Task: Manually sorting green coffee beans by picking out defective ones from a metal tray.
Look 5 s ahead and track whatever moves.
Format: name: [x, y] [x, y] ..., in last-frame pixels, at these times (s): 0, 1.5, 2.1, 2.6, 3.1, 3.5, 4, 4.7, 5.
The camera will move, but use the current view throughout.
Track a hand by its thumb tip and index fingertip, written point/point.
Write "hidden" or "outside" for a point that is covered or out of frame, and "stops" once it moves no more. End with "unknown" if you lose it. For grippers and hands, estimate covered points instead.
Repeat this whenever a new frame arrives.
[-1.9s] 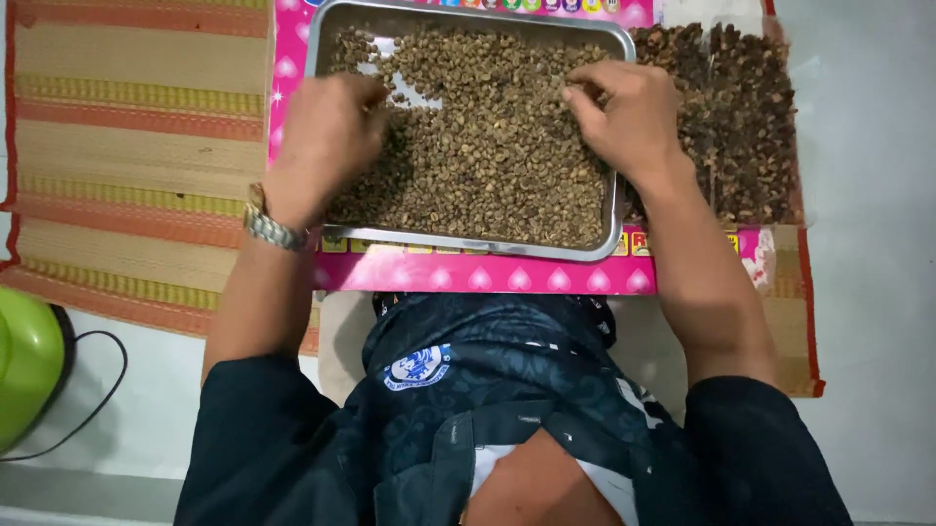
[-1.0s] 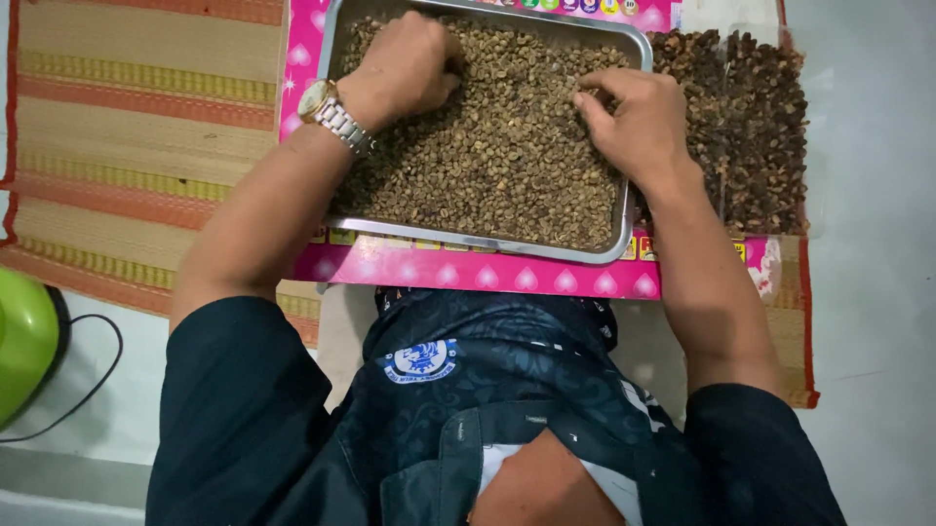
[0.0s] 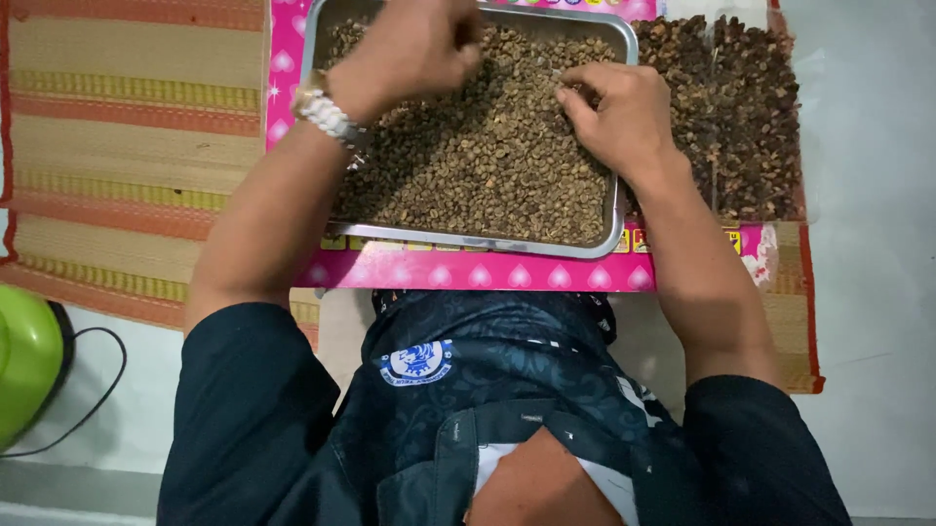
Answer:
dark defective coffee bean: hidden hidden [479, 75] [498, 88] [699, 109] hidden hidden hidden hidden
left hand: [459, 52]/[467, 56] [410, 107]/[414, 102] [469, 79]/[474, 67] [493, 89]/[490, 83] [371, 87]/[375, 71] [316, 106]/[313, 96] [343, 137]/[340, 132] [368, 155]/[350, 84] [352, 166]/[358, 108]
right hand: [567, 93]/[565, 76] [526, 49]/[522, 48] [495, 82]/[499, 84] [511, 88]/[498, 95] [710, 116]/[710, 99] [585, 138]/[572, 103] [487, 135]/[480, 137] [449, 189]/[433, 181] [531, 157]/[509, 129]

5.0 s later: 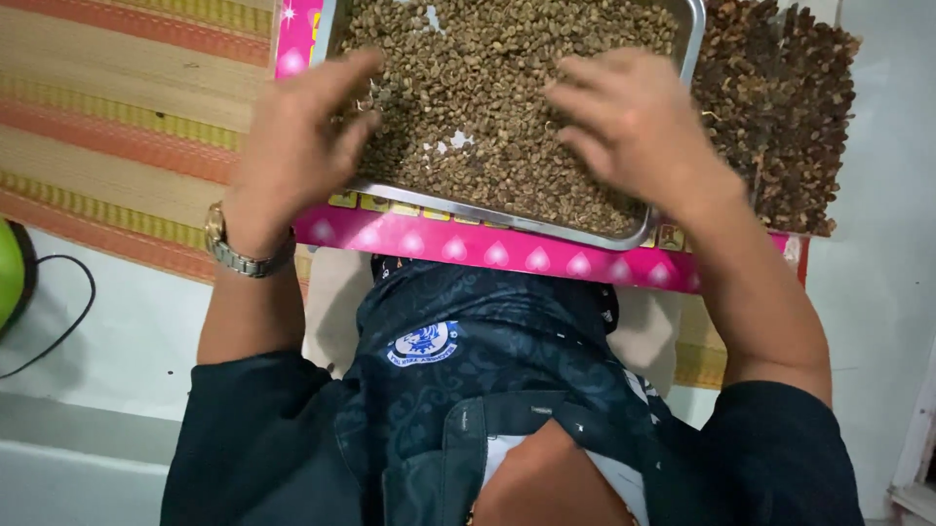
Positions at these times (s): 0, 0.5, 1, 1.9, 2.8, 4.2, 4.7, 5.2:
left hand: [370, 121]/[385, 54] [430, 140]/[448, 110] [488, 106]/[500, 96] [494, 81]/[483, 85] [489, 70]/[491, 61] [482, 68]/[480, 60] [484, 70]/[480, 61] [481, 60]/[482, 55]
right hand: [567, 129]/[550, 95] [568, 145]/[556, 108] [623, 80]/[621, 51] [601, 60]/[606, 37] [599, 54]/[603, 40] unknown

